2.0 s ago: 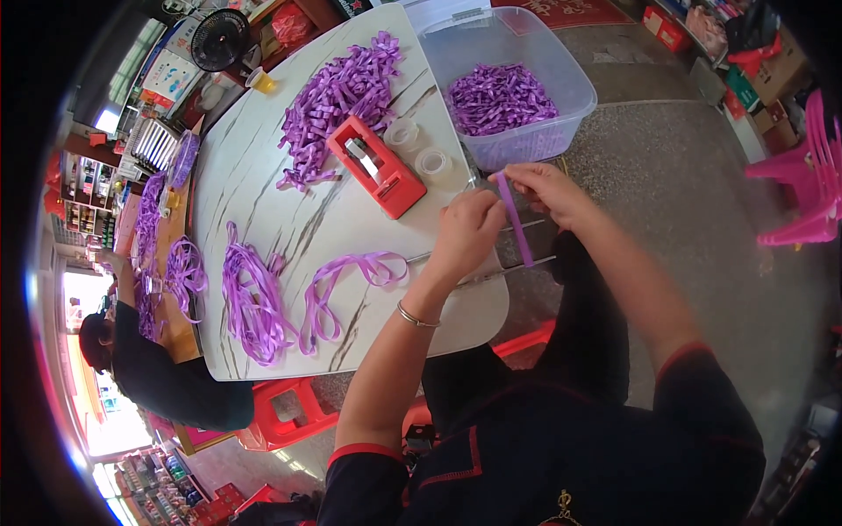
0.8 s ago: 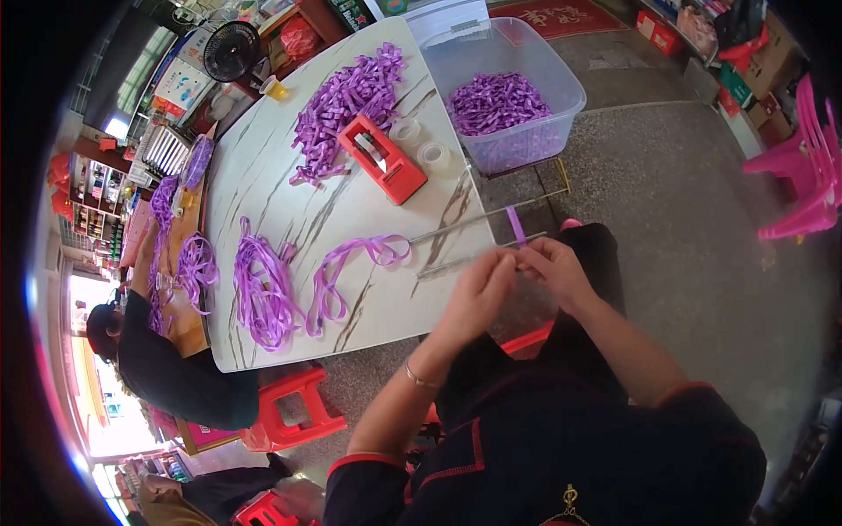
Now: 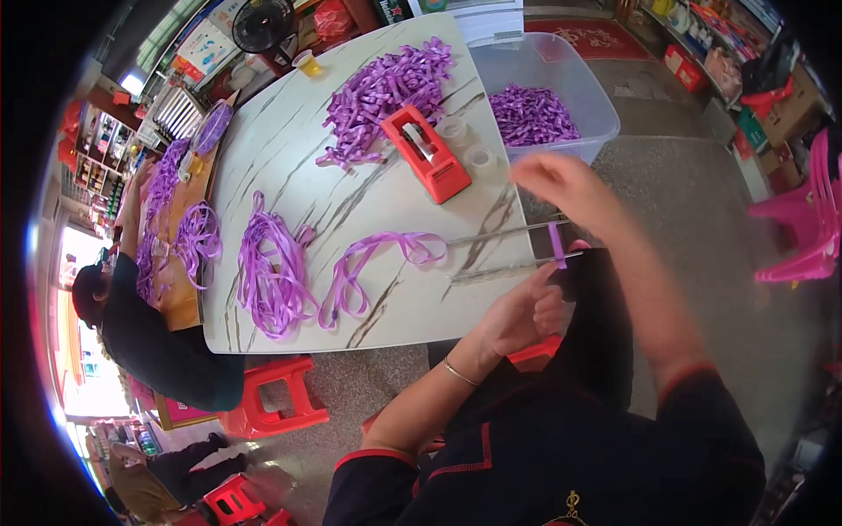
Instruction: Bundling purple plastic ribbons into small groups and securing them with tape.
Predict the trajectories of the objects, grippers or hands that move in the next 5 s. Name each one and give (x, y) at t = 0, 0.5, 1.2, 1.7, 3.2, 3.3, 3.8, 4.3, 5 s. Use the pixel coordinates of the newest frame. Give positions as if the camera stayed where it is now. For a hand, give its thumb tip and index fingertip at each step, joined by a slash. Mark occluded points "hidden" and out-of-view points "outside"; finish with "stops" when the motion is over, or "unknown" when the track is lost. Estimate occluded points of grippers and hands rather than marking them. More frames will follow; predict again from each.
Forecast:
purple ribbon: (556, 245) (557, 245) (561, 263) (559, 252) (555, 245) stops
right hand: (519, 183)/(517, 185) (431, 143)/(434, 149) (475, 180)/(480, 178) (556, 236)/(564, 236) (547, 239)/(541, 246) (548, 238)/(545, 246) (570, 225)/(561, 242) (556, 238)/(548, 243) (554, 233)/(542, 246)

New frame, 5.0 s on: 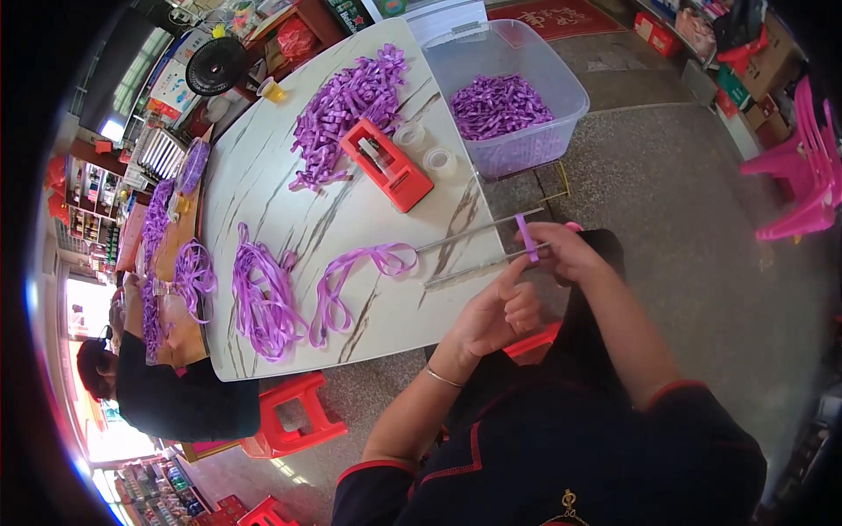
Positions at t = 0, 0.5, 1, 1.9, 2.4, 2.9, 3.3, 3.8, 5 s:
purple ribbon: (526, 237) (528, 237) (527, 237) (529, 247) (585, 270) (523, 259) (511, 265) hidden hidden
purple ribbon: hidden hidden hidden hidden hidden hidden hidden (340, 265) (366, 203)
left hand: (519, 289)/(538, 254) (521, 288)/(537, 253) (520, 288)/(538, 254) (514, 279)/(542, 263) (566, 270)/(574, 236) (507, 268)/(509, 253) (484, 272)/(484, 258) (346, 213)/(338, 195) (220, 221)/(230, 207)
right hand: (527, 224)/(517, 239) (527, 229)/(536, 236) (533, 221)/(518, 230) (522, 221)/(516, 234) (579, 252)/(540, 236) (525, 274)/(518, 239) (513, 274)/(505, 249) (527, 272)/(518, 249) (451, 233)/(436, 224)

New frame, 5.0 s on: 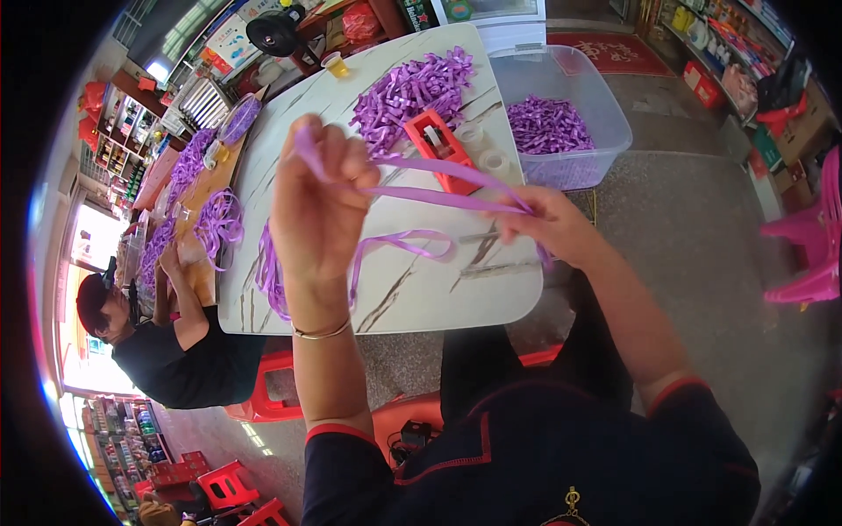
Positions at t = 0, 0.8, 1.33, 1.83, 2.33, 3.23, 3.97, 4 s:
purple ribbon: (428, 181) (612, 284) (613, 271) (604, 271) (606, 282) (602, 252) (576, 289) (576, 289)
left hand: (314, 150)/(327, 141) (539, 348)/(541, 342) (595, 297)/(600, 260) (591, 283)/(590, 275) (595, 278)/(606, 265) (606, 238)/(610, 243) (517, 250)/(522, 270) (517, 256)/(522, 276)
right hand: (502, 222)/(487, 214) (672, 236)/(661, 216) (630, 270)/(629, 240) (633, 275)/(630, 259) (627, 280)/(620, 262) (586, 293)/(574, 286) (645, 314)/(646, 302) (646, 311)/(647, 299)

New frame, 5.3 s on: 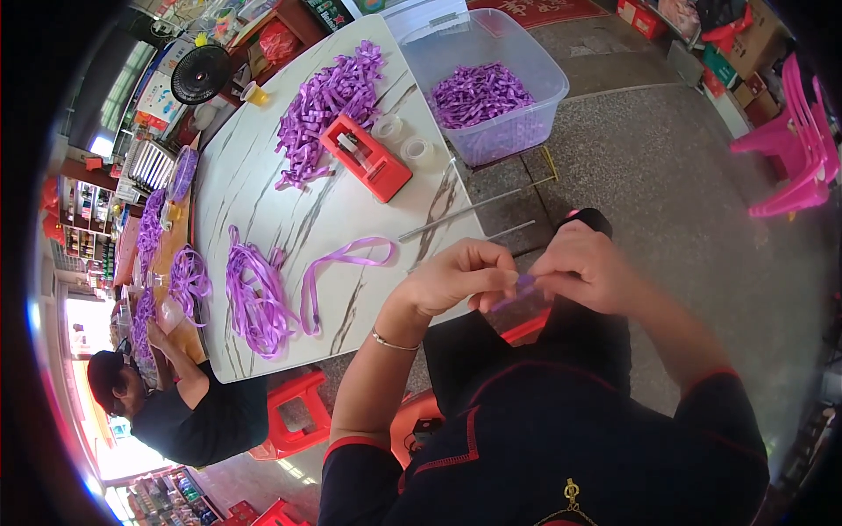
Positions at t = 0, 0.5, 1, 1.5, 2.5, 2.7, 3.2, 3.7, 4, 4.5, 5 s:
purple ribbon: (521, 288) (539, 253) (505, 201) (508, 214) (535, 293) (535, 294) (521, 201) (486, 178) (507, 225) (514, 232) (504, 213)
left hand: (513, 278)/(511, 290) (491, 221)/(490, 209) (484, 192)/(483, 189) (499, 196)/(487, 193) (494, 187)/(484, 188) (494, 187)/(480, 187) (493, 198)/(488, 199) (482, 193)/(478, 196) (493, 197)/(488, 196) (493, 201)/(487, 200) (486, 191)/(481, 191)
right hand: (539, 283)/(541, 278) (565, 232)/(563, 246) (518, 211)/(509, 214) (512, 228)/(506, 229) (569, 394)/(562, 386) (571, 399)/(563, 391) (551, 202)/(515, 191) (458, 113)/(452, 126) (518, 228)/(511, 238) (545, 264)/(528, 266) (498, 182)/(490, 190)

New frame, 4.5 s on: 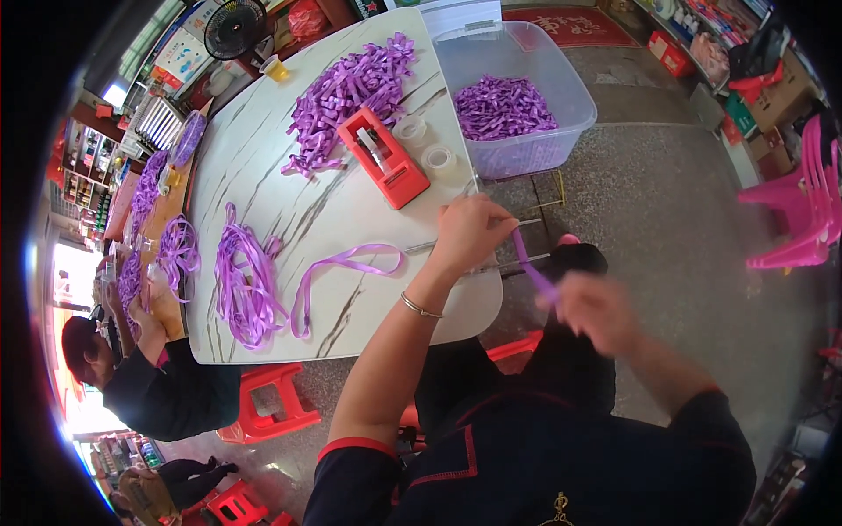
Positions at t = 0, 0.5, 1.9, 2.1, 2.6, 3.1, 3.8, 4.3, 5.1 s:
purple ribbon: (528, 262) (516, 237) (515, 247) (520, 248) (516, 247) (519, 251) (524, 256) (519, 246) (519, 245)
left hand: (508, 224)/(502, 222) (503, 213)/(497, 211) (510, 285)/(520, 271) (516, 292)/(528, 269) (516, 294)/(531, 265) (517, 294)/(532, 262) (514, 295)/(529, 267) (512, 294)/(526, 267) (512, 298)/(535, 268)
right hand: (557, 304)/(540, 302) (514, 204)/(503, 211) (521, 270)/(529, 286) (450, 168)/(453, 173) (381, 155)/(388, 159) (416, 182)/(428, 178) (520, 244)/(531, 241) (528, 241)/(550, 226) (516, 240)/(505, 248)

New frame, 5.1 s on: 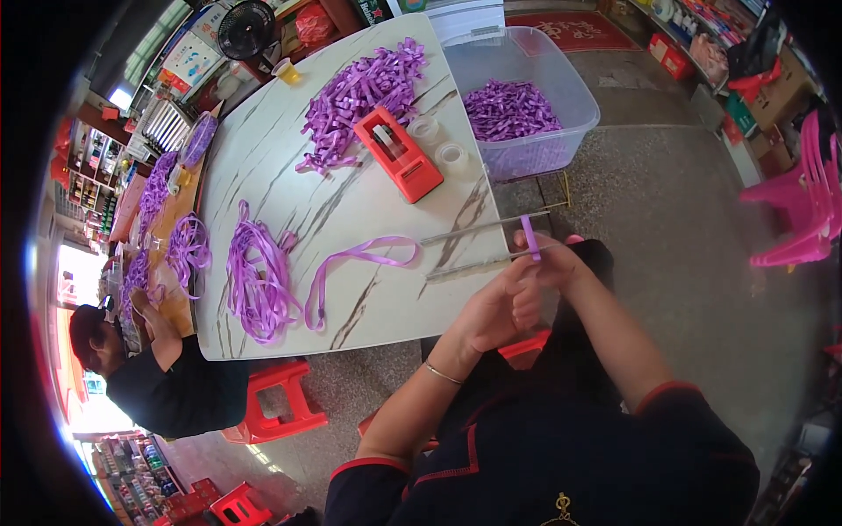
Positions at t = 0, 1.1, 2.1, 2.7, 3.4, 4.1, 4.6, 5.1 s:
purple ribbon: (530, 238) (529, 238) (532, 238) (540, 236) (383, 43) hidden hidden hidden
purple ribbon: (349, 252) (349, 252) (349, 252) (349, 252) (357, 252) (536, 324) (588, 270) (598, 254)
left hand: (525, 286)/(545, 258) (524, 284)/(544, 259) (526, 286)/(542, 257) (434, 259)/(438, 248) (329, 308)/(321, 308) (483, 294)/(497, 282) (561, 276)/(575, 280) (589, 252)/(590, 264)
right hand: (527, 235)/(516, 242) (519, 238)/(510, 247) (530, 230)/(526, 235) (534, 217)/(524, 232) (412, 37)/(416, 31) (515, 323)/(470, 229) (619, 269)/(599, 254) (659, 220)/(662, 198)

